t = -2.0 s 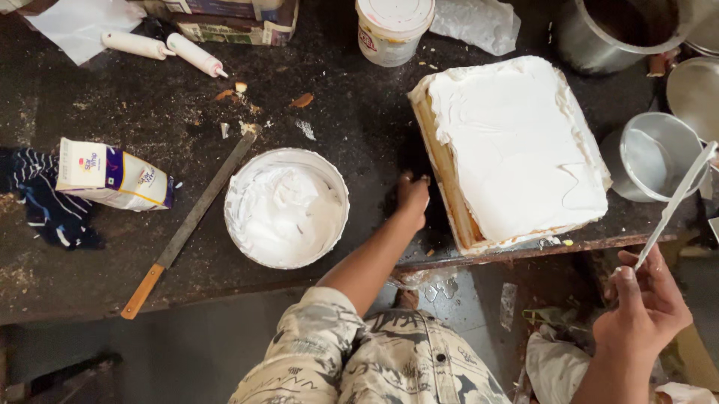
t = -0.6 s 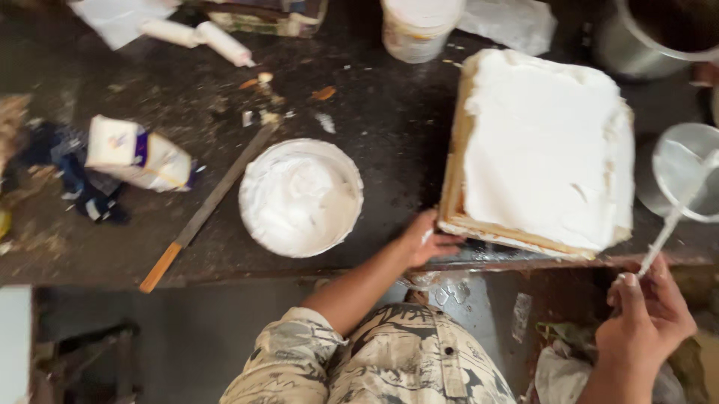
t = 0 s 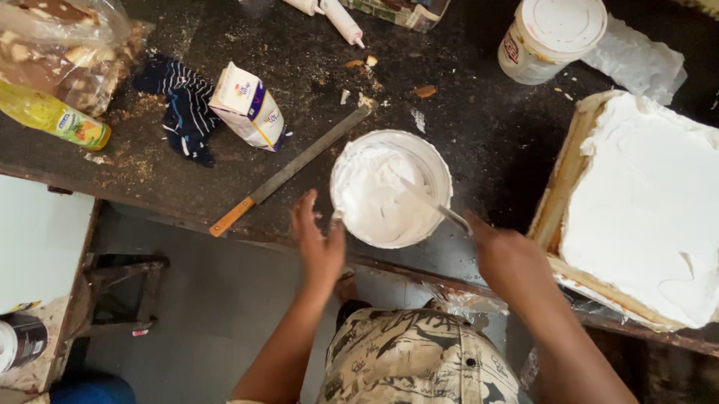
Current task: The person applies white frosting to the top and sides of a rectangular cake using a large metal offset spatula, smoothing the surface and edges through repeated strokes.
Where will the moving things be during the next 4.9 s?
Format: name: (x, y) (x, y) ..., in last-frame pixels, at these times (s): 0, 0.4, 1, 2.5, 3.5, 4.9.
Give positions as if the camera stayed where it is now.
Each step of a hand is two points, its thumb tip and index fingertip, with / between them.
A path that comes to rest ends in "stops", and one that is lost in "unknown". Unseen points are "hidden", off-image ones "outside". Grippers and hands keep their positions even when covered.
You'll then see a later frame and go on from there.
rectangular frosted cake on board: (640, 208) (640, 208) (640, 208) (626, 203) (624, 188) (629, 184)
metal frosting spatula: (440, 209) (415, 204) (449, 220) (628, 99) (636, 179) (415, 205)
left hand: (339, 217)/(318, 195) (345, 223)/(343, 210) (349, 208)/(323, 177) (542, 243)/(541, 231) (538, 236)/(546, 222) (340, 208)/(349, 203)
right hand: (490, 244)/(473, 219) (428, 203)/(420, 199) (468, 232)/(455, 219) (636, 114)/(652, 114) (637, 183)/(638, 183) (426, 203)/(426, 202)

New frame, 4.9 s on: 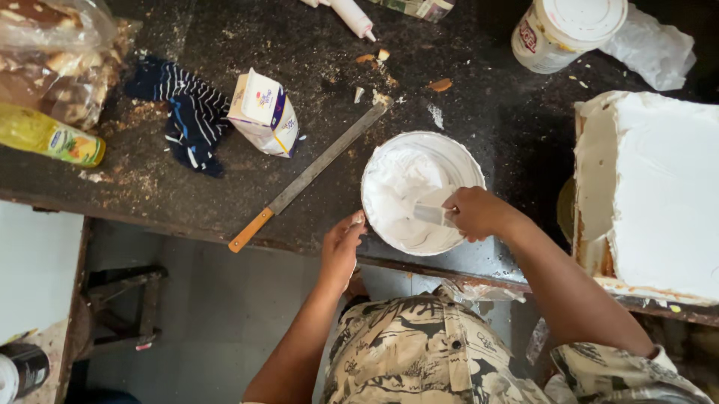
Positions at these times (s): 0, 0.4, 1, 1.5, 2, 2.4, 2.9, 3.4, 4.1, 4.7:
rectangular frosted cake on board: (657, 196) (657, 196) (684, 208) (664, 194) (659, 192) (663, 188) (670, 186) (669, 187) (665, 191) (674, 190)
metal frosting spatula: (438, 215) (481, 231) (690, 301) (700, 263) (710, 243) (688, 231) (702, 230) (698, 125) (673, 62) (679, 82)
left hand: (359, 221)/(365, 214) (376, 228)/(360, 200) (561, 277)/(566, 266) (570, 288)/(568, 269) (560, 287)/(566, 273) (556, 278)/(560, 270) (552, 270)/(555, 263) (553, 268)/(556, 263) (552, 279)/(559, 274) (554, 274)/(562, 272)
right hand: (450, 215)/(448, 212) (510, 242)/(496, 237) (704, 339)/(706, 318) outside/(705, 255) (699, 256)/(694, 252) (697, 264)/(690, 259) (700, 253)/(703, 250) (708, 140)/(710, 137) (702, 64)/(698, 70) (690, 81)/(691, 80)

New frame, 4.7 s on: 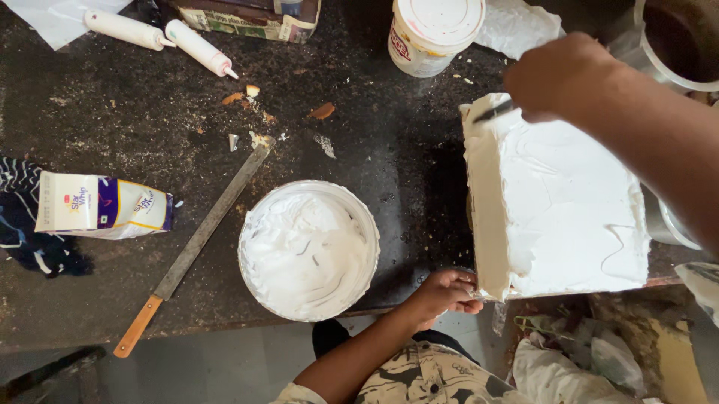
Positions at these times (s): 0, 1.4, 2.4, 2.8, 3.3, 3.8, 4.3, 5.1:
rectangular frosted cake on board: (556, 196) (557, 201) (559, 194) (557, 196) (558, 194) (552, 192) (548, 201) (533, 176)
metal frosting spatula: (534, 94) (546, 123) (583, 249) (580, 266) (580, 151) (536, 94) (529, 146) (517, 227)
left hand: (469, 292)/(478, 284) (468, 293)/(476, 277) (465, 294)/(470, 273) (464, 292)/(472, 274) (471, 291)/(475, 271) (472, 295)/(479, 277) (480, 306)/(487, 285) (435, 261)/(448, 241)
right hand: (542, 94)/(545, 90) (547, 146)/(543, 139) (563, 258)/(564, 253) (567, 292)/(561, 287) (574, 180)/(568, 170) (549, 107)/(544, 99) (554, 156)/(560, 150) (516, 243)/(522, 240)

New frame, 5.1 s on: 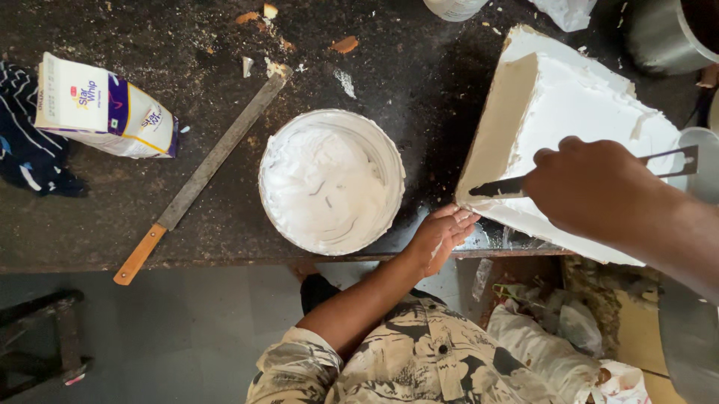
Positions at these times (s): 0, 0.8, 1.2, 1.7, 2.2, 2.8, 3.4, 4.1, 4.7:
rectangular frosted cake on board: (573, 140) (578, 156) (586, 169) (580, 153) (577, 153) (576, 155) (592, 175) (604, 194) (623, 181)
metal frosting spatula: (567, 177) (581, 194) (621, 208) (573, 185) (574, 193) (575, 190) (603, 203) (576, 129) (636, 210)
left hand: (457, 221)/(471, 203) (446, 198)/(462, 202) (446, 197)/(461, 197) (433, 194)/(462, 209) (436, 196)/(465, 212) (436, 194)/(464, 206) (433, 189)/(459, 192) (448, 203)/(464, 201) (454, 172)/(476, 171)
right hand: (565, 194)/(570, 192) (579, 210)/(564, 195) (606, 236)/(596, 228) (575, 205)/(571, 195) (582, 220)/(568, 200) (567, 212)/(540, 200) (597, 228)/(591, 222) (567, 156)/(575, 155) (623, 240)/(621, 232)

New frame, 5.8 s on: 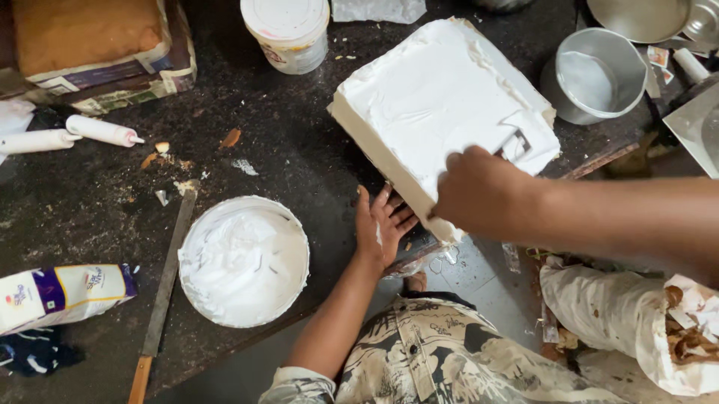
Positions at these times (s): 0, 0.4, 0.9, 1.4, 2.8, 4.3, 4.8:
rectangular frosted cake on board: (444, 121) (456, 119) (470, 132) (485, 130) (422, 182) (445, 152) (452, 138)
metal frosting spatula: (477, 177) (472, 182) (553, 127) (636, 186) (301, 245) (463, 165) (447, 155)
left hand: (360, 190)/(395, 182) (357, 187)/(396, 182) (389, 235)/(399, 230) (374, 204)/(383, 200) (207, 318)/(204, 313) (362, 191)/(350, 174) (358, 186)/(377, 180)
right hand: (465, 209)/(470, 201) (469, 215)/(467, 206) (554, 155)/(543, 123) (645, 228)/(659, 210) (339, 249)/(310, 231) (485, 205)/(475, 179) (471, 186)/(464, 160)

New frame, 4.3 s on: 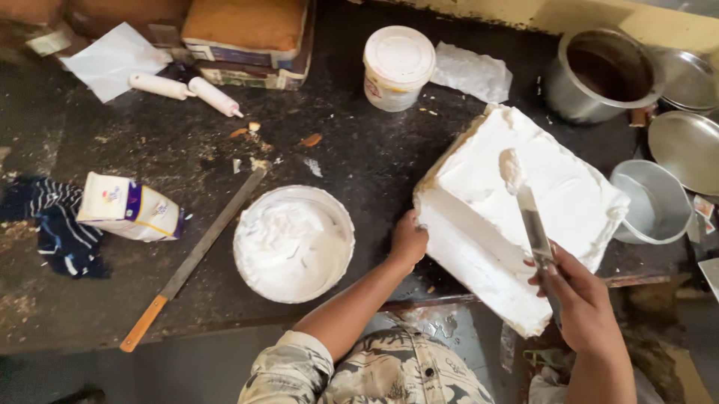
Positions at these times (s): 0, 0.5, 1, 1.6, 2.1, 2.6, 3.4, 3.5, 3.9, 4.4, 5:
rectangular frosted cake on board: (519, 215) (527, 206) (509, 197) (503, 204) (517, 201) (514, 198) (514, 198) (514, 198) (514, 198) (510, 193) (509, 194)
metal frosting spatula: (535, 230) (526, 217) (501, 197) (468, 140) (485, 160) (372, 211) (321, 246) (336, 242) (504, 229) (579, 222) (491, 171)
left hand: (425, 228)/(417, 210) (423, 222)/(440, 223) (435, 232)/(454, 240) (435, 230)/(453, 235) (436, 229)/(453, 235) (316, 285)/(319, 266) (251, 279)/(257, 265) (254, 280)/(249, 262) (385, 280)/(387, 259) (433, 251)/(441, 244) (434, 240)/(445, 236)
right hand: (548, 271)/(542, 246) (542, 249)/(540, 226) (509, 208)/(501, 194) (472, 152)/(474, 146) (484, 157)/(487, 155) (406, 208)/(384, 197) (337, 250)/(335, 242) (358, 252)/(354, 244) (516, 268)/(515, 244) (593, 241)/(584, 218) (495, 192)/(495, 192)

